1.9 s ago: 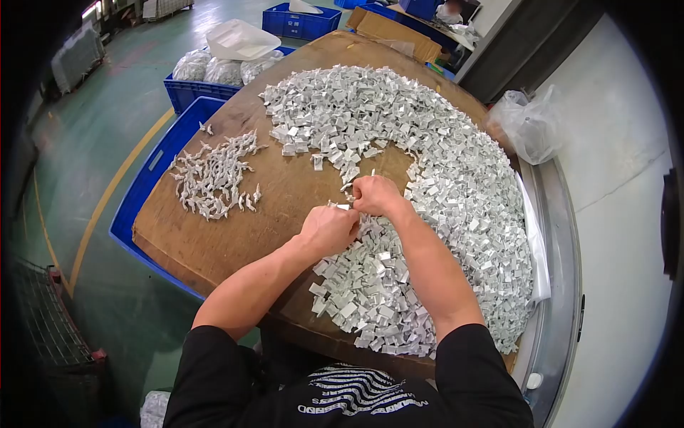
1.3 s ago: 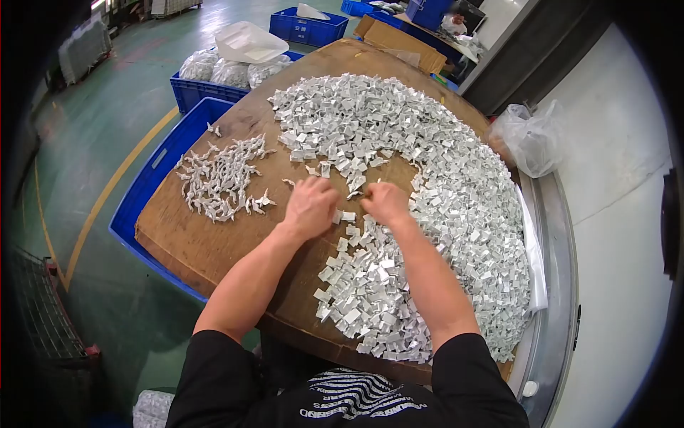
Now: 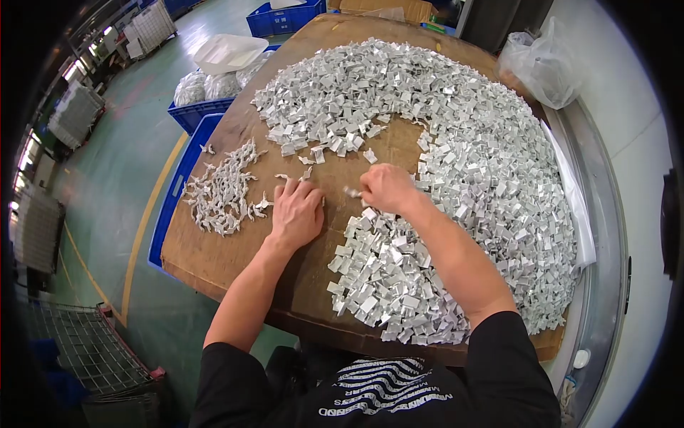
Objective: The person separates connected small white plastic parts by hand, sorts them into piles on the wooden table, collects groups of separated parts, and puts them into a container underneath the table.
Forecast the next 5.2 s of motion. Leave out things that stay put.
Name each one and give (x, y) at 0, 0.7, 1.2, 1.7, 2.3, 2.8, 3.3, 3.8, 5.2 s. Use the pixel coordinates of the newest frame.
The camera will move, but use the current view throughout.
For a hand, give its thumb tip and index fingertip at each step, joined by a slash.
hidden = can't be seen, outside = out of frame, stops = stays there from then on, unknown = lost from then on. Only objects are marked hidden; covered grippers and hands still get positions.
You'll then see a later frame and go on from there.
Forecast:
left hand: (316, 205)/(323, 195) (295, 180)/(293, 169) (278, 164)/(274, 158) (359, 151)/(355, 142) (355, 148)/(362, 138) (356, 157)/(362, 153) (353, 149)/(350, 145) (356, 143)/(354, 143) (338, 145)/(335, 137)
right hand: (367, 192)/(371, 190) (377, 173)/(377, 161) (345, 174)/(338, 146) (401, 176)/(407, 156) (385, 152)/(372, 144) (383, 154)/(381, 150) (386, 140)/(378, 130) (396, 127)/(390, 121) (354, 135)/(355, 112)

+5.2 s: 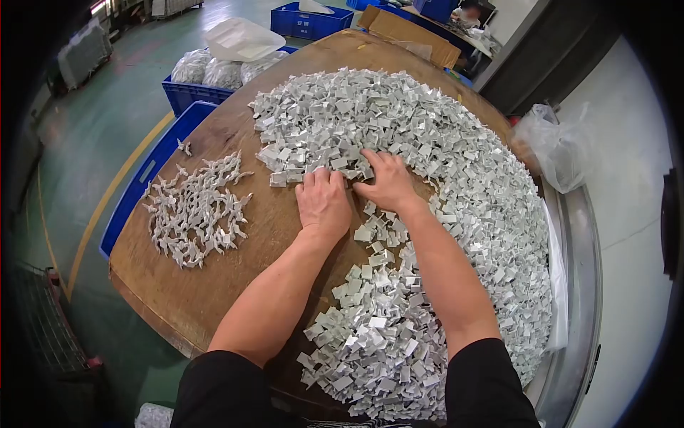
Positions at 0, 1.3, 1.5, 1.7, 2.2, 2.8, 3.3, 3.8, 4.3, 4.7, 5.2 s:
small cluster of white plastic parts: hidden hidden hidden hidden (368, 188) (372, 191) (393, 195) (386, 217) hidden hidden hidden
small bunch of white plastic tabs: hidden hidden hidden hidden hidden hidden hidden hidden hidden (361, 151) (383, 184)
left hand: (339, 189)/(337, 179) (341, 196)/(346, 191) (346, 197)/(350, 195) (349, 200)/(357, 195) (347, 195)/(353, 179) (359, 202)/(359, 190) (365, 212)/(365, 196) (355, 211)/(359, 198) (361, 214)/(362, 199) (345, 199)/(341, 184) (350, 199)/(343, 195)
right hand: (359, 182)/(366, 154) (402, 254)/(402, 246) (413, 235)/(415, 232) (399, 163)/(400, 148) (379, 187)/(374, 165) (389, 196)/(387, 179) (415, 180)/(412, 185) (398, 205)/(382, 195) (376, 190)/(376, 183) (357, 175)/(357, 148) (398, 196)/(398, 180)

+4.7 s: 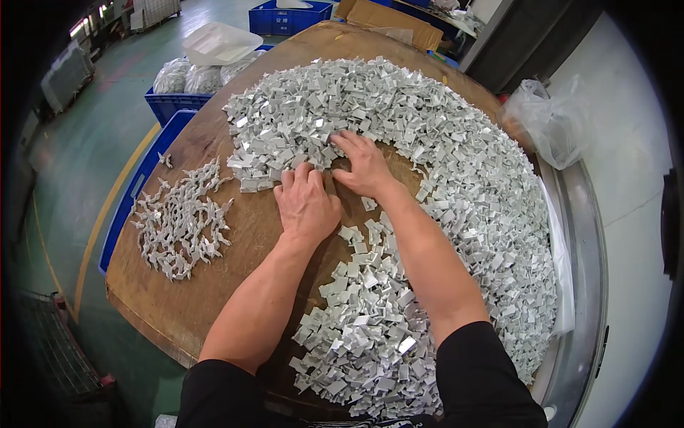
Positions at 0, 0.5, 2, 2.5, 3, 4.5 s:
small bunch of white plastic tabs: (340, 143) (366, 175) hidden hidden hidden hidden
small bunch of white plastic tabs: hidden hidden (353, 163) (372, 172) (386, 183) hidden
left hand: (326, 195)/(320, 180) (331, 194)/(324, 191) (317, 192)/(309, 183) (323, 195)/(325, 181) (328, 195)/(339, 183) (320, 193)/(319, 180)
right hand: (338, 168)/(336, 141) (382, 187)/(381, 170) (355, 173)/(354, 156) (369, 187)/(374, 159) (407, 163)/(404, 147) (359, 196)/(356, 184)

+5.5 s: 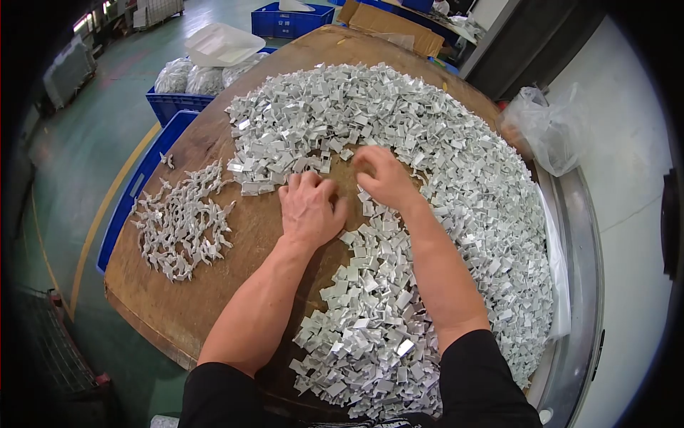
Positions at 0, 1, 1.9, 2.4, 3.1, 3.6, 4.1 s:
heap of white plastic sprues: (183, 221) (183, 221) (174, 212) stops
left hand: (334, 200)/(331, 193) (327, 198)/(327, 185) (218, 226)/(219, 223) (310, 158)/(288, 133) (283, 165)/(270, 140) (320, 194)/(324, 168) (330, 209)/(331, 194)
right hand: (362, 177)/(354, 164) (401, 178)/(400, 177) (365, 210)/(359, 193) (369, 209)/(373, 211) (374, 203)/(379, 210) (373, 193)/(372, 171) (373, 195)/(374, 187)

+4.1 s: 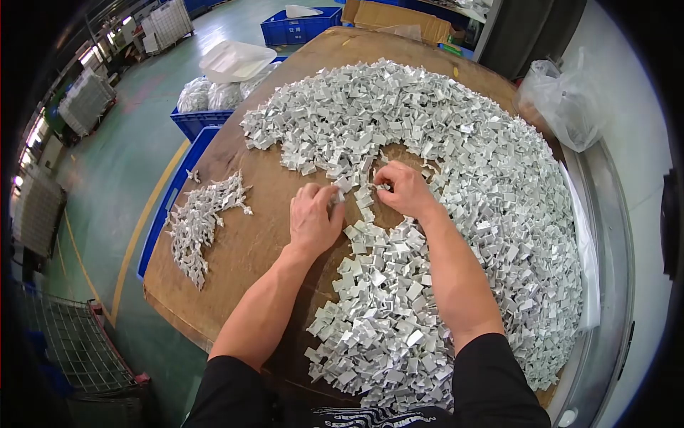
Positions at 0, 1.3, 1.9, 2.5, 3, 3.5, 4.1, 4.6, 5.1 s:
left hand: (339, 206)/(338, 192) (352, 199)/(355, 191) (338, 190)/(338, 180) (355, 226)/(361, 217) (348, 178)/(355, 162) (355, 173)/(362, 161) (333, 175)/(340, 160) (338, 175)/(344, 163) (344, 194)/(348, 186)
right hand: (381, 188)/(381, 181) (380, 182)/(384, 181) (392, 176)/(383, 165) (389, 195)/(388, 203) (389, 179)/(384, 168) (385, 182)/(388, 181) (372, 189)/(364, 177) (378, 181)/(373, 168) (398, 164)/(401, 161)

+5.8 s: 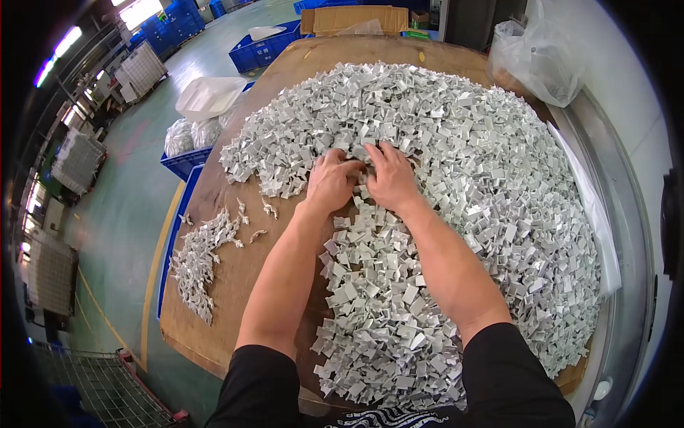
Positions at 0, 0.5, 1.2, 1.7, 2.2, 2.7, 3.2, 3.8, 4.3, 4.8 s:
left hand: (349, 180)/(359, 164) (341, 203)/(345, 193) (332, 189)/(337, 179) (331, 198)/(337, 175) (300, 228)/(301, 222) (241, 213)/(238, 206) (314, 196)/(320, 182) (343, 172)/(341, 153) (347, 215)/(339, 178) (311, 214)/(312, 206)
right hand: (372, 171)/(369, 144) (375, 171)/(374, 173) (371, 178)/(361, 172) (370, 192)/(360, 199) (370, 183)/(364, 187) (371, 183)/(364, 187) (371, 171)/(360, 172) (404, 138)/(387, 148) (358, 182)/(354, 169) (359, 186)/(355, 178)

